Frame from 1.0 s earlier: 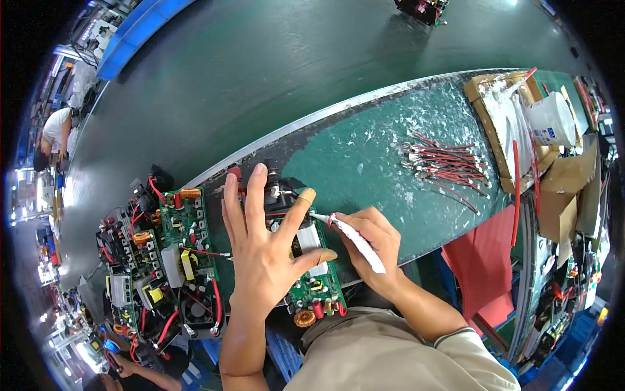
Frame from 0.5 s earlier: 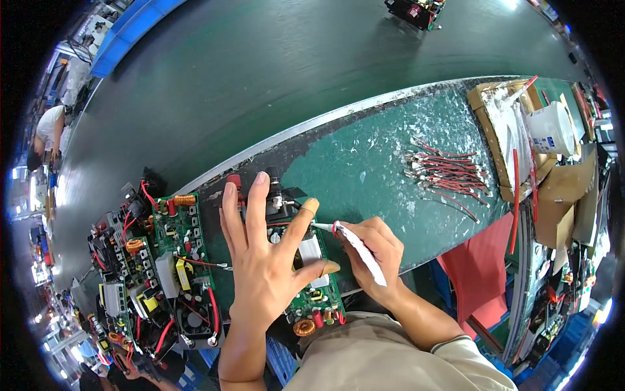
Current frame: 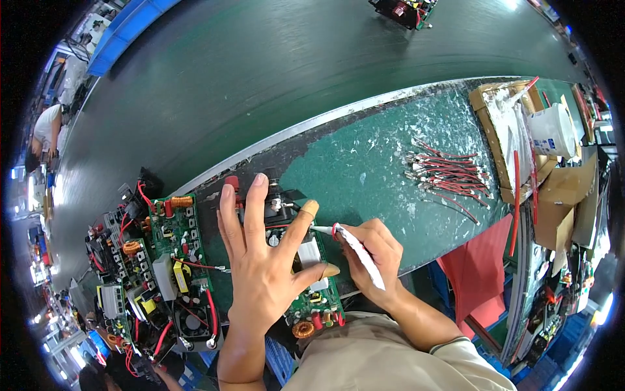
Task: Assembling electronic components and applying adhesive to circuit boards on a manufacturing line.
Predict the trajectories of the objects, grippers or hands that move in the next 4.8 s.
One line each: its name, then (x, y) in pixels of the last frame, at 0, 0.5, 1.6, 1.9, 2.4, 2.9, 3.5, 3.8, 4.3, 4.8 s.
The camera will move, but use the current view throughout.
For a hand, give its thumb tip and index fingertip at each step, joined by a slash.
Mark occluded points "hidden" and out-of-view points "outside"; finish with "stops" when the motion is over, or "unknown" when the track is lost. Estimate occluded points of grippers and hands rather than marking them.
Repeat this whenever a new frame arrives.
white adhesive tube: (360, 253) (360, 253) (396, 219) (393, 252) (375, 270) (396, 250) (357, 254) (354, 254) (353, 254) (359, 256)
left hand: (329, 266)/(310, 209) (331, 265)/(311, 208) (324, 259)/(302, 192) (345, 274)/(279, 216) (336, 281)/(267, 235) (324, 279)/(262, 239) (308, 268)/(271, 197) (311, 267)/(276, 196) stops
right hand: (343, 241)/(343, 230) (343, 238)/(344, 229) (370, 212)/(366, 211) (363, 242)/(355, 231) (349, 261)/(339, 269) (366, 239)/(354, 223) (343, 240)/(340, 224) (343, 242)/(341, 222) (349, 236)/(344, 222) (353, 238)/(354, 222)

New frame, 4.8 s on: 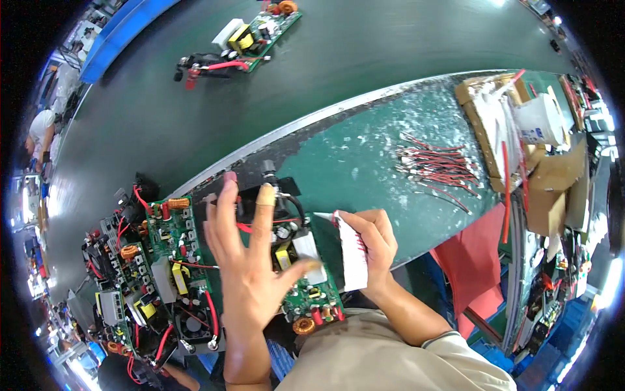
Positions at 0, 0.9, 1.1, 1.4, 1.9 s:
white adhesive tube: (351, 248) (455, 124) stops
green circuit board with fan: (296, 259) (281, 261) (279, 277) (251, 266) (259, 239)
left hand: (305, 261)/(270, 189) (227, 218)/(211, 191) (214, 230)/(199, 204) (174, 226)/(171, 218) (137, 187)/(113, 175)
right hand: (344, 232)/(344, 216) (331, 298)/(324, 266) (364, 307)/(362, 289) (397, 243)/(395, 233) (384, 225)/(384, 207)

